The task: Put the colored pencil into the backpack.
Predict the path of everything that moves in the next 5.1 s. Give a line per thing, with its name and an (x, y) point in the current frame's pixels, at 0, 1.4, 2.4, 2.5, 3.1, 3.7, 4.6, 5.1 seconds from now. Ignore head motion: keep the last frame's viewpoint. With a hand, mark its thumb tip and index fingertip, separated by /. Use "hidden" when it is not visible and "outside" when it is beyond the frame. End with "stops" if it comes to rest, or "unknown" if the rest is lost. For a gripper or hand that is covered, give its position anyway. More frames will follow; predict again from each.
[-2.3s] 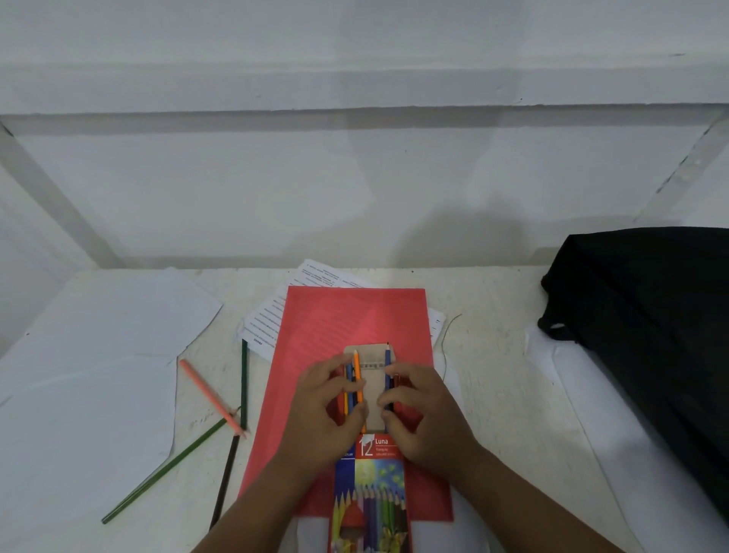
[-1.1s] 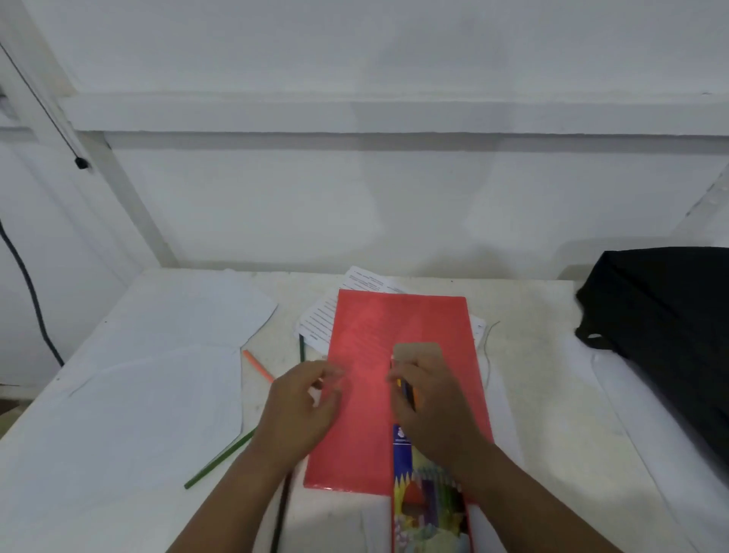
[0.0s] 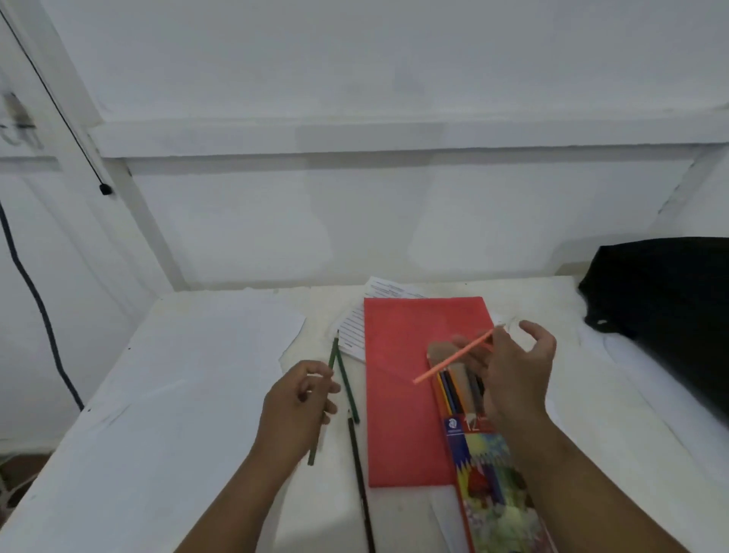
colored pencil box: (484, 462) (499, 439) (489, 444) (489, 444) (489, 444) (489, 444) (503, 435) (503, 433)
salmon pink pencil: (454, 356) (466, 390) hidden hidden (464, 393) stops
light green pencil: (323, 401) (438, 387) hidden hidden hidden hidden hidden hidden
dark green pencil: (347, 384) (347, 384) (347, 384) (347, 384) (337, 366) (475, 346) (468, 360) (467, 360)
dark brown pencil: (360, 485) (360, 485) (360, 485) (360, 485) (290, 426) (422, 366) (456, 362) (460, 375)
left hand: (322, 381)/(331, 374) (459, 387)/(461, 376) (362, 417)/(361, 399) (360, 431)/(356, 418) (290, 382)/(298, 371) (431, 348)/(410, 325) (452, 360)/(441, 342) (455, 381)/(451, 387)
right hand: (495, 329)/(512, 315) (474, 386)/(463, 364) (445, 367)/(441, 368) (409, 385)/(405, 381) (358, 393)/(343, 385) (470, 379)/(459, 352) (476, 394)/(465, 371) (471, 394)/(464, 367)

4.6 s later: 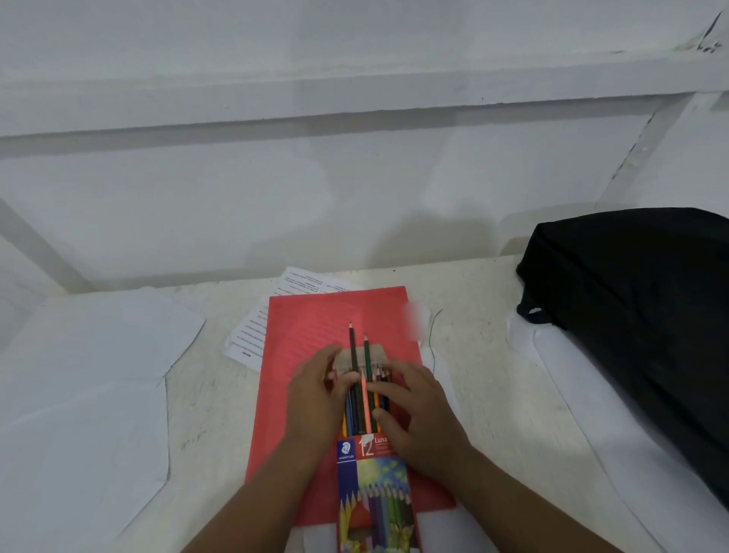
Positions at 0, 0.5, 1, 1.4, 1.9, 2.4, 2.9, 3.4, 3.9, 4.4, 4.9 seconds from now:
colored pencil box: (375, 475) (375, 474) (374, 474) (374, 475) (374, 474) (374, 473) (375, 476) (366, 481) (361, 506) (343, 499) (328, 498)
dark green pencil: (369, 371) (368, 370) (373, 386) (374, 392) hidden hidden hidden hidden hidden hidden hidden
dark brown pencil: (355, 374) (356, 390) (356, 391) hidden hidden hidden hidden hidden hidden hidden hidden
left hand: (356, 369)/(346, 347) (352, 396)/(349, 402) (358, 395)/(363, 378) (359, 401)/(365, 385) (352, 390)/(352, 384) (349, 382)/(339, 346) (359, 391)/(350, 380) (343, 387)/(355, 360) (333, 389)/(330, 351) (328, 386)/(328, 363) (313, 355)/(317, 337)
right hand: (375, 409)/(368, 381) (369, 410)/(367, 377) (374, 412)/(375, 399) (374, 411)/(371, 375) (374, 416)/(368, 393) (379, 408)/(375, 387) (387, 396)/(385, 391) (383, 410)/(373, 388) (364, 392)/(368, 353) (370, 340)/(376, 359) (365, 371)/(362, 354)

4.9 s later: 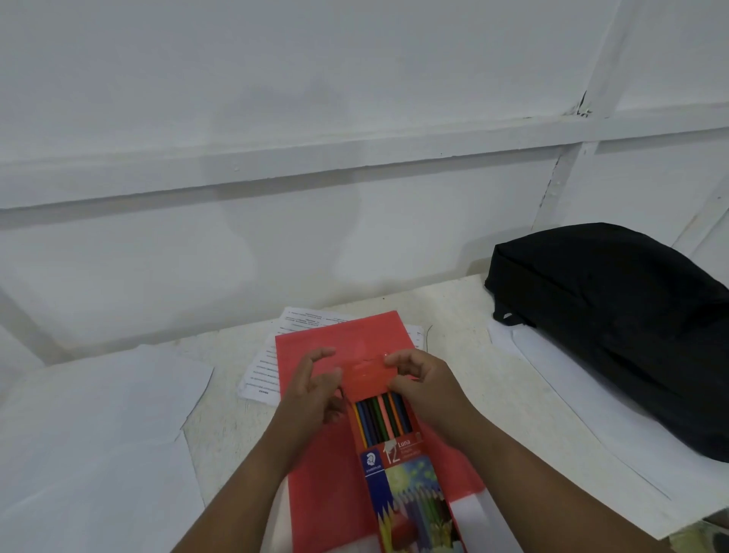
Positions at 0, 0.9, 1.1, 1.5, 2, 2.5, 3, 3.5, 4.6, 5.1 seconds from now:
colored pencil box: (402, 473) (392, 423) (395, 427) (434, 439) (622, 404) outside outside outside (662, 293) hidden
black backpack: (621, 319) (621, 319) (621, 319) (621, 319) (621, 319) (621, 319) (616, 316) (612, 304) (625, 330) (619, 336)
left hand: (343, 373)/(344, 355) (322, 441)/(314, 409) (343, 451)/(343, 423) (383, 423)/(372, 425) (583, 429)/(560, 391) outside (717, 377)/(705, 317) (643, 282)/(666, 236) (658, 277)/(675, 228) (666, 308)/(679, 264)
right hand: (389, 381)/(384, 366) (421, 467)/(405, 387) (414, 471)/(395, 391) (445, 488)/(428, 402) (648, 442)/(693, 409) outside outside outside (669, 300)/(659, 301) (681, 316)/(673, 311)

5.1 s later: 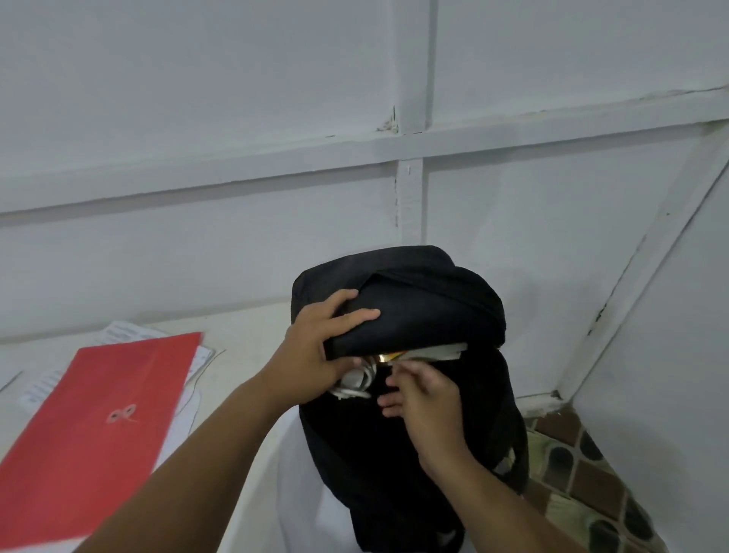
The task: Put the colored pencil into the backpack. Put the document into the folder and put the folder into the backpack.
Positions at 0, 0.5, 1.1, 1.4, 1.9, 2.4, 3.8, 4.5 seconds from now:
black backpack: (404, 382) (299, 318) stops
red string-tie folder: (97, 428) (97, 428) (96, 438) (156, 423) (230, 429) stops
printed paper sheet: (114, 336) (114, 336) (114, 336) (114, 336) outside outside outside outside
left hand: (359, 362)/(376, 313) (197, 422)/(209, 400) (23, 449)/(9, 422) (67, 432)/(61, 403) (87, 412)/(49, 396) (60, 399)/(10, 374) outside outside
right hand: (400, 371)/(392, 365) (228, 464)/(211, 444) (130, 445)/(143, 421) (193, 431)/(186, 403) (190, 409)/(185, 399) (143, 359)/(156, 338) outside outside

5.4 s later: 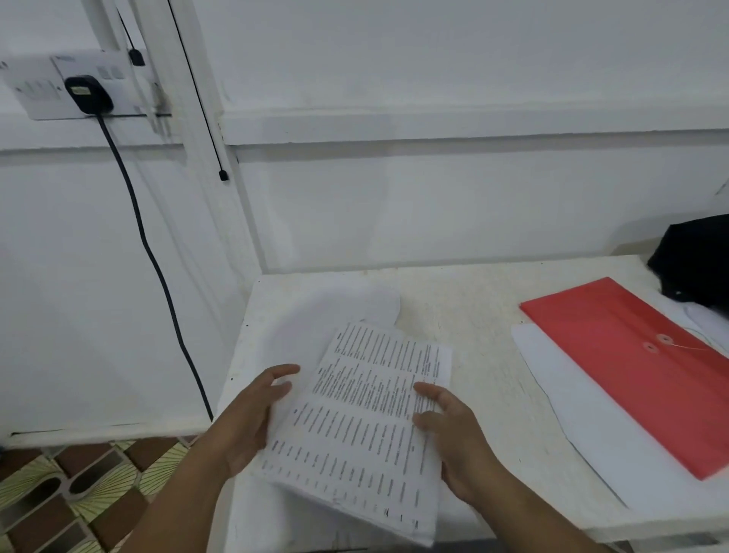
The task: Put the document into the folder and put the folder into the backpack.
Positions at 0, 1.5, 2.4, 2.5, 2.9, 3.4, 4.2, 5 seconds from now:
printed paper sheet: (362, 420) (476, 309) (508, 289) (496, 289) (369, 332) (323, 334) (363, 343) (419, 345)
left hand: (290, 386)/(301, 374) (406, 352)/(405, 296) (458, 344)/(460, 314) (446, 349)/(455, 312) (311, 340)/(336, 315) (290, 343)/(308, 322) (331, 359)/(340, 326) (365, 359)/(367, 343)
right hand: (419, 416)/(411, 387) (521, 325)/(514, 303) (530, 337)/(510, 325) (522, 339)/(503, 321) (403, 349)/(393, 328) (356, 374)/(351, 342) (411, 376)/(405, 348) (468, 375)/(456, 353)

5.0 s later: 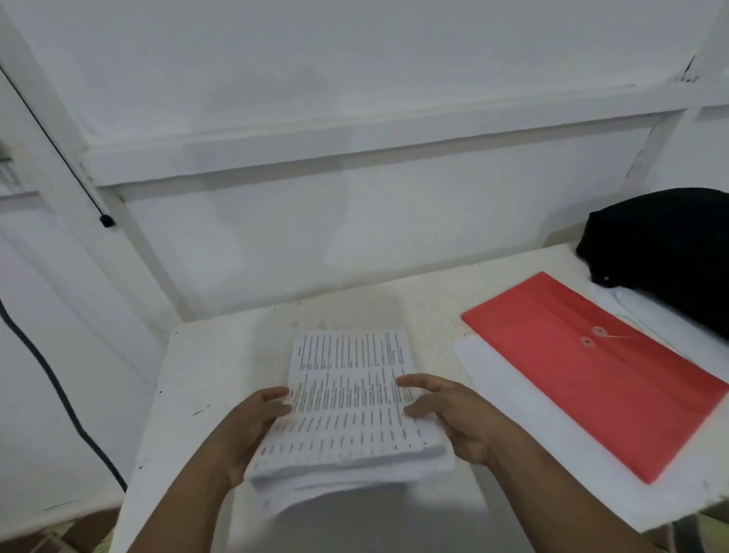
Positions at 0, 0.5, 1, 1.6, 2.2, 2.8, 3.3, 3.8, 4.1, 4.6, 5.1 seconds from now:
printed paper sheet: (347, 399) (385, 392) (417, 386) (411, 393) (407, 402) (401, 406) (403, 414) (402, 417) (400, 427) (403, 331) (406, 334)
left hand: (296, 417)/(299, 394) (335, 408)/(345, 359) (370, 416)/(361, 377) (369, 414)/(358, 380) (365, 452)/(340, 389) (349, 435)/(325, 391) (348, 428)/(347, 382) (350, 428)/(343, 388) (349, 430)/(364, 382) (356, 368)/(361, 328) (359, 375)/(356, 341)
right hand: (409, 417)/(396, 391) (439, 386)/(415, 362) (466, 381)/(443, 350) (459, 389)/(445, 364) (462, 441)/(460, 402) (456, 439)/(450, 404) (466, 451)/(452, 413) (460, 434)/(473, 400) (451, 453)/(436, 418) (433, 375)/(431, 349) (449, 395)/(440, 362)

